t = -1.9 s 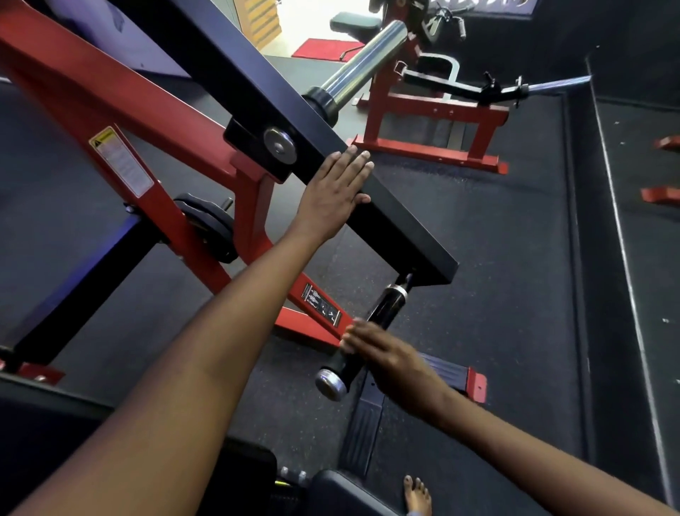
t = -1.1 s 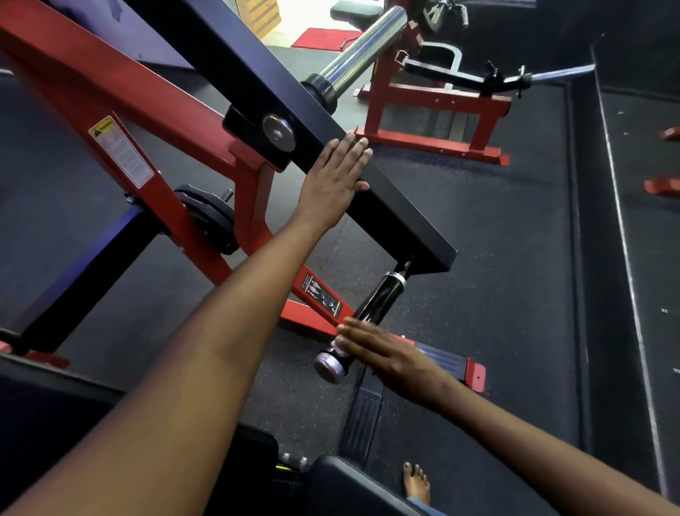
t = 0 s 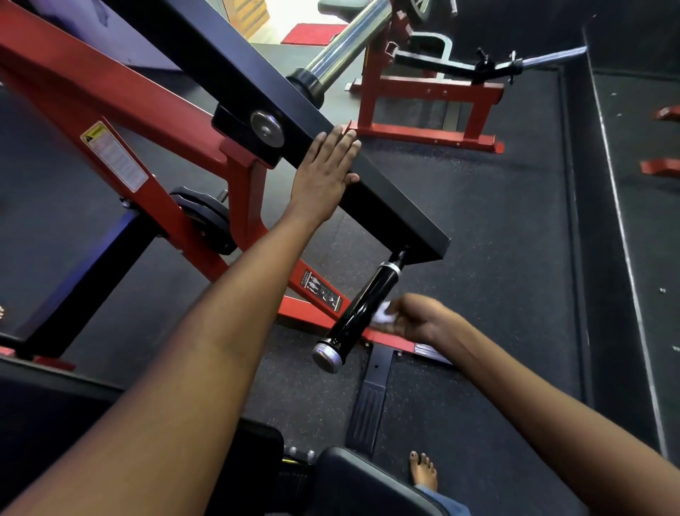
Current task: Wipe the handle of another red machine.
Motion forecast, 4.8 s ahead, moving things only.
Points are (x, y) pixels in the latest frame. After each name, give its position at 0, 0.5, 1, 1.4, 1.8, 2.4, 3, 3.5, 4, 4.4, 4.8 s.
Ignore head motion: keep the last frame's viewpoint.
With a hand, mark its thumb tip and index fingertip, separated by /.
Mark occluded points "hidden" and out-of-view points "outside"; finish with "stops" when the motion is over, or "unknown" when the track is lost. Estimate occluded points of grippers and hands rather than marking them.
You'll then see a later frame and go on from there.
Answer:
small white wipe: (382, 314) (376, 332) (350, 337) (327, 342) (404, 283) (386, 312) (392, 304) (397, 296) (588, 353) outside outside
left hand: (356, 170)/(352, 137) (357, 169)/(351, 139) (356, 170)/(352, 138) (357, 169)/(350, 138) (355, 170)/(351, 136) (355, 169)/(351, 136) (356, 168)/(354, 132) (368, 189)/(356, 160) (473, 353)/(449, 312) (667, 412)/(616, 356) outside
right hand: (393, 320)/(374, 308) (386, 331)/(374, 330) (340, 296)/(349, 304) (354, 347)/(331, 338) (411, 291)/(401, 278) (390, 320)/(372, 311) (381, 287)/(366, 284) (415, 302)/(391, 288) (587, 365)/(602, 367) outside outside

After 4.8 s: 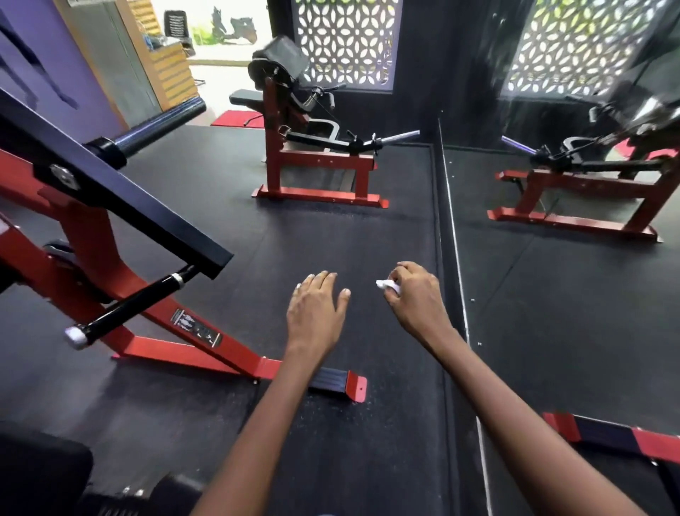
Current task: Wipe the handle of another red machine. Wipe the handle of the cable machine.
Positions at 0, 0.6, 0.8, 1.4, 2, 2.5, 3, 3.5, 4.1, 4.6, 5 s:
small white wipe: (388, 285) (369, 186) (354, 158) (287, 110) (204, 94) (120, 94) (23, 105) outside outside outside outside
left hand: (343, 288)/(330, 270) (345, 186)/(331, 178) (332, 163)/(319, 158) (274, 114)/(262, 117) (201, 101)/(193, 107) (120, 100)/(114, 108) (32, 113)/(24, 122) outside outside outside outside
right hand: (385, 287)/(393, 290) (365, 186)/(375, 189) (350, 158)/(359, 161) (284, 106)/(289, 110) (202, 91)/(206, 94) (118, 93)/(124, 93) (20, 102)/(26, 106) outside outside outside outside

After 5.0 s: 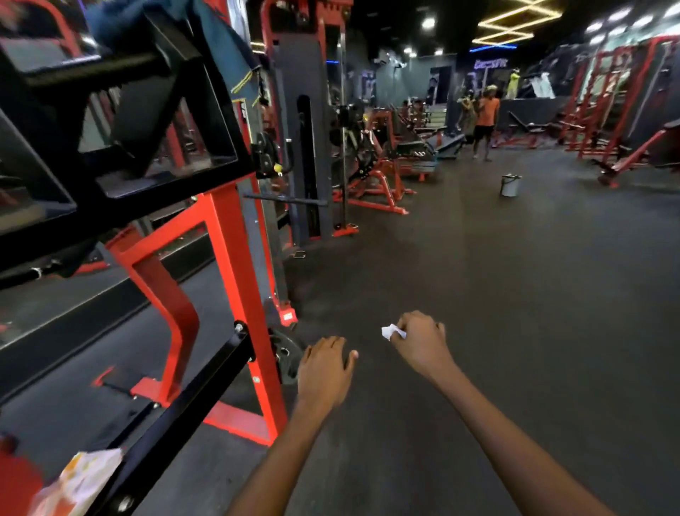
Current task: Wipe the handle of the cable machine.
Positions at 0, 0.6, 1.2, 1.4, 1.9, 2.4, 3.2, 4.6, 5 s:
small white wipe: (393, 332) (377, 236) (330, 204) (319, 195) (295, 194) (286, 193) (266, 189) (252, 202) (262, 201)
left hand: (353, 350)/(345, 338) (358, 239)/(350, 237) (319, 211)/(313, 213) (308, 202)/(302, 203) (285, 197)/(279, 198) (273, 196)/(269, 196) (248, 199)/(251, 190) (246, 206)/(252, 202) (246, 204)/(251, 200)
right hand: (392, 327)/(399, 331) (378, 233)/(380, 234) (332, 203)/(332, 205) (319, 194)/(320, 195) (294, 191)/(296, 194) (286, 191)/(289, 193) (266, 190)/(268, 190) (252, 204)/(253, 201) (262, 205)/(262, 198)

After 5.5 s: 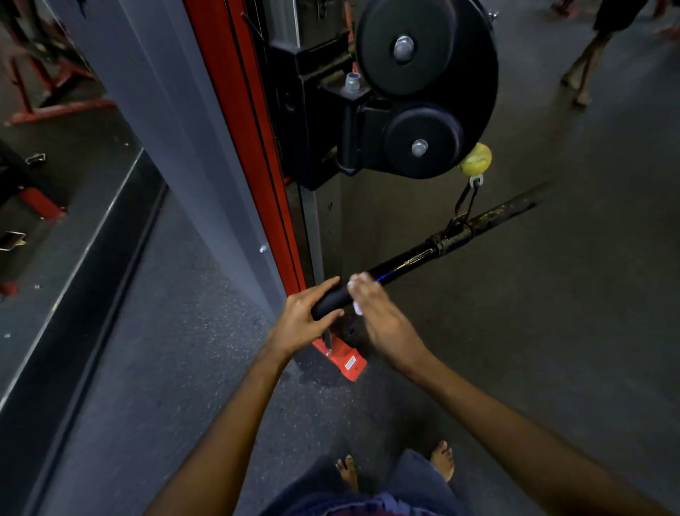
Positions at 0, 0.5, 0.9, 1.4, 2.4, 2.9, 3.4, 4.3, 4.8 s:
small white wipe: (355, 293) (343, 285) (415, 297) (419, 277) (384, 297) (357, 312) (386, 306) (435, 249) (478, 221)
left hand: (343, 312)/(335, 275) (341, 321)/(335, 281) (340, 319)/(334, 280) (341, 320)/(335, 279) (344, 322)/(336, 281) (345, 323)/(338, 283) (353, 323)/(339, 282) (363, 294)/(355, 250) (427, 260)/(423, 228)
right hand: (364, 305)/(354, 283) (341, 312)/(332, 296) (424, 298)/(421, 292) (427, 289)/(413, 275) (386, 300)/(372, 282) (359, 317)/(345, 298) (388, 311)/(377, 298) (465, 276)/(444, 245) (496, 236)/(484, 216)

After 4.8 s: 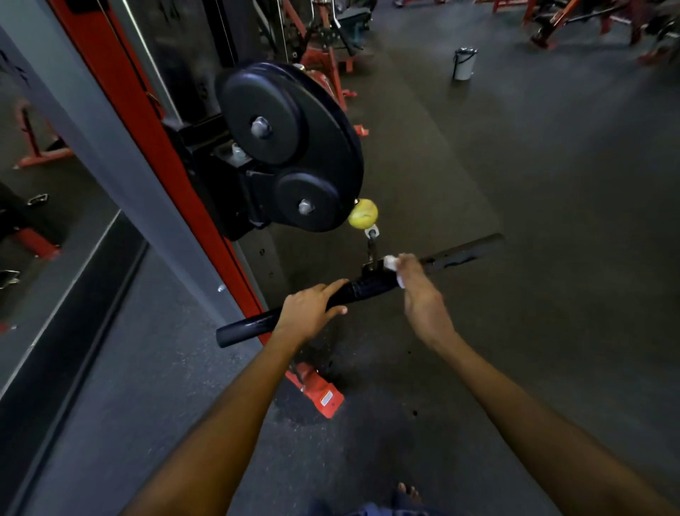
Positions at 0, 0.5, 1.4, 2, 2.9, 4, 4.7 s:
small white wipe: (393, 266) (406, 258) (426, 250) (387, 269) (406, 255) (458, 214) (450, 241)
black straight cable bar: (374, 283) (372, 286) (363, 292) (361, 292) (365, 287) (356, 293) (353, 298)
left hand: (346, 305)/(344, 273) (349, 311)/(352, 277) (350, 317)/(346, 288) (353, 315)/(346, 290) (418, 313)/(427, 291) (425, 256)/(425, 233) (422, 261)/(422, 240)
right hand: (410, 280)/(400, 261) (425, 267)/(410, 255) (431, 267)/(418, 250) (408, 285)/(390, 271) (421, 264)/(405, 256) (482, 235)/(463, 215) (465, 246)/(450, 230)

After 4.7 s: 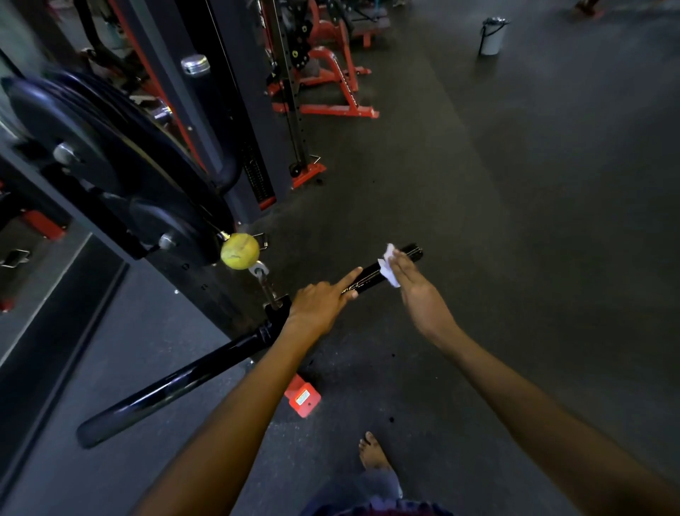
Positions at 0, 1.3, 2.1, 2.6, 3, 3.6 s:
small white wipe: (389, 266) (379, 294) (416, 274) (424, 269) (391, 230) (337, 173)
left hand: (354, 288)/(359, 262) (355, 289)/(360, 264) (353, 293)/(357, 266) (354, 294)/(354, 270) (341, 237)/(320, 214) (299, 203)/(279, 191)
right hand: (404, 275)/(391, 254) (375, 304)/(385, 292) (411, 285)/(419, 271) (424, 276)/(431, 280) (386, 229)/(386, 220) (340, 179)/(330, 176)

